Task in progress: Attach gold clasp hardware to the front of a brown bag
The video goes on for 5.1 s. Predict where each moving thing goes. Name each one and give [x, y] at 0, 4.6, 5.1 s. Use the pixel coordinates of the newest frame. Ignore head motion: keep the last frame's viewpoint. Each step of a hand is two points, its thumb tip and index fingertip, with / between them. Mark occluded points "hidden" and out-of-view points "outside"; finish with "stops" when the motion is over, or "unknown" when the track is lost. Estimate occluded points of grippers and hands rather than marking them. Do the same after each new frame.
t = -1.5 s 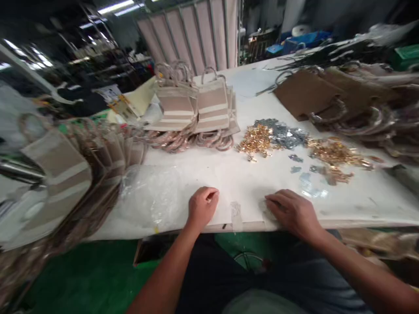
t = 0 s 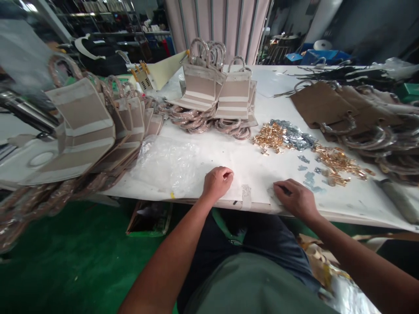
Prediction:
right hand: [278, 186]/[274, 186] outside unknown

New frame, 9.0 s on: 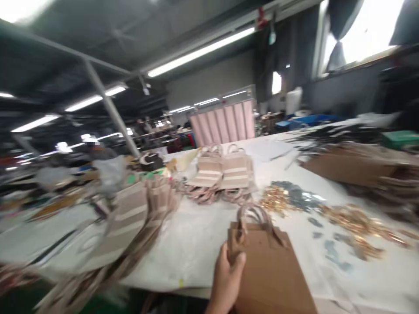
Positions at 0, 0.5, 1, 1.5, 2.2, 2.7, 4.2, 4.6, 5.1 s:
stack of brown bag panels: [267, 269] [267, 260] [271, 271] stops
brown bag panel with handle: [270, 272] [269, 266] [277, 285] stops
gold clasp: hidden hidden hidden [261, 241] [266, 248] [269, 250] [269, 250] [273, 250] [275, 248]
left hand: [248, 254]/[242, 244] [244, 242]/[231, 226] [276, 262]/[278, 265] [262, 242]/[263, 239] [271, 251]/[269, 247] [274, 253]/[272, 251] [270, 253]/[268, 250] [247, 249]/[234, 229] [249, 246]/[244, 239]

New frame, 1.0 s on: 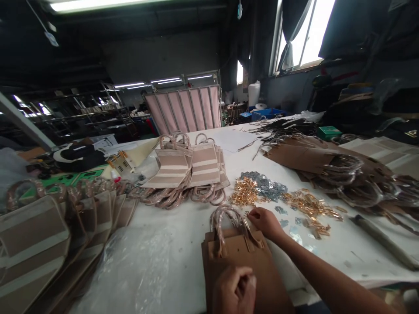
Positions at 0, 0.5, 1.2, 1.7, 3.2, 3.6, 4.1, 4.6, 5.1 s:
brown bag panel with handle: [247, 269] [247, 269] [247, 269] [247, 269] [247, 269] [247, 269] [256, 299] stops
gold clasp: hidden [238, 259] [243, 265] [247, 269] [249, 271] [250, 265] [253, 262] [258, 251] [250, 252]
left hand: [255, 280]/[256, 280] [240, 263]/[238, 252] [250, 269]/[245, 260] [253, 272]/[249, 265] [250, 275]/[246, 266] [222, 270]/[204, 246] [223, 269]/[218, 260] [235, 260]/[239, 254] [232, 259]/[239, 252]
right hand: [252, 217]/[251, 219] [242, 267]/[240, 265] [248, 267]/[248, 269] [253, 272]/[254, 282] [253, 281]/[246, 272] [252, 268]/[250, 263] [253, 267]/[251, 262] [261, 257]/[255, 248] [253, 253]/[245, 250]

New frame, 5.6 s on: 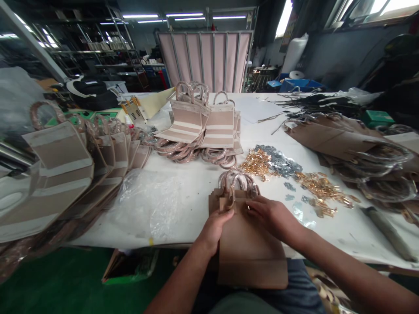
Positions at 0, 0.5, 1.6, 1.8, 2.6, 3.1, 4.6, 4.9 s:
brown bag panel with handle: [250, 241] [249, 240] [249, 244] [250, 244] [251, 243] [250, 244] hidden [250, 253]
gold clasp: [249, 207] [247, 206] [245, 211] [245, 210] [245, 209] hidden [245, 214] [245, 214]
short strap with gold end plate: hidden hidden hidden hidden hidden hidden [313, 208] [245, 222]
right hand: [251, 210]/[245, 207] [252, 209]/[247, 207] [248, 212]/[250, 219] [247, 212]/[250, 218] [248, 211]/[253, 218] [246, 212]/[244, 211] [312, 217]/[308, 217] [240, 233]/[240, 234]

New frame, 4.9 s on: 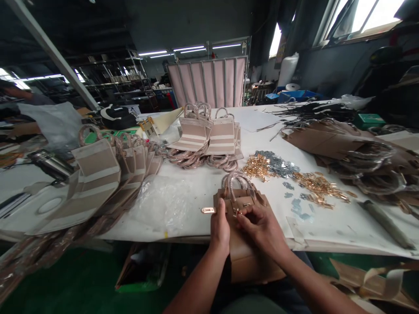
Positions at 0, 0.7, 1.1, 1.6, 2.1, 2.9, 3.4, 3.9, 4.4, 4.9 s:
brown bag panel with handle: [250, 237] [248, 237] [248, 236] [249, 234] [249, 226] [256, 228] [256, 228] [252, 235] [249, 236] [253, 233]
short strap with gold end plate: [244, 209] [219, 204] [216, 204] [209, 212] [238, 197] hidden hidden [251, 201] stops
short strap with gold end plate: hidden hidden hidden hidden hidden [320, 198] [328, 198] [276, 211] [273, 204] [270, 198]
left hand: [220, 199]/[229, 201] [223, 204]/[231, 209] [222, 203]/[230, 211] [225, 203]/[231, 202] [235, 203]/[220, 188] [258, 195]/[263, 197] [261, 196]/[260, 197] [254, 199]/[256, 200] [271, 202]/[269, 191] [255, 206]/[254, 196]
right hand: [239, 215]/[240, 218] [231, 212]/[230, 210] [231, 211]/[228, 212] [230, 210]/[226, 202] [323, 200]/[321, 200] [326, 203]/[319, 198] [324, 202]/[324, 195] [281, 210]/[281, 210] [256, 212]/[252, 213] [271, 198]/[270, 198]

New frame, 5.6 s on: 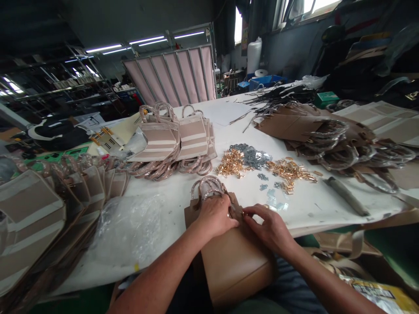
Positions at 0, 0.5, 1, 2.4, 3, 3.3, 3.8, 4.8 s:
brown bag panel with handle: [234, 249] [232, 252] [233, 255] [232, 256] [232, 256] [232, 256] [230, 254] [243, 227]
short strap with gold end plate: [242, 213] [247, 213] [245, 216] [246, 214] [241, 215] [236, 213] [235, 211] [270, 214]
left hand: [236, 223]/[229, 208] [234, 222]/[229, 208] [235, 219]/[229, 209] [234, 217]/[225, 209] [235, 218]/[223, 209] [231, 218]/[225, 212] [230, 216]/[224, 213] [257, 205]/[255, 192]
right hand: [247, 216]/[242, 214] [250, 214]/[248, 211] [251, 221]/[247, 220] [251, 219]/[247, 215] [246, 220]/[242, 218] [244, 218]/[237, 218] [243, 215]/[236, 210] [222, 247]/[231, 232]

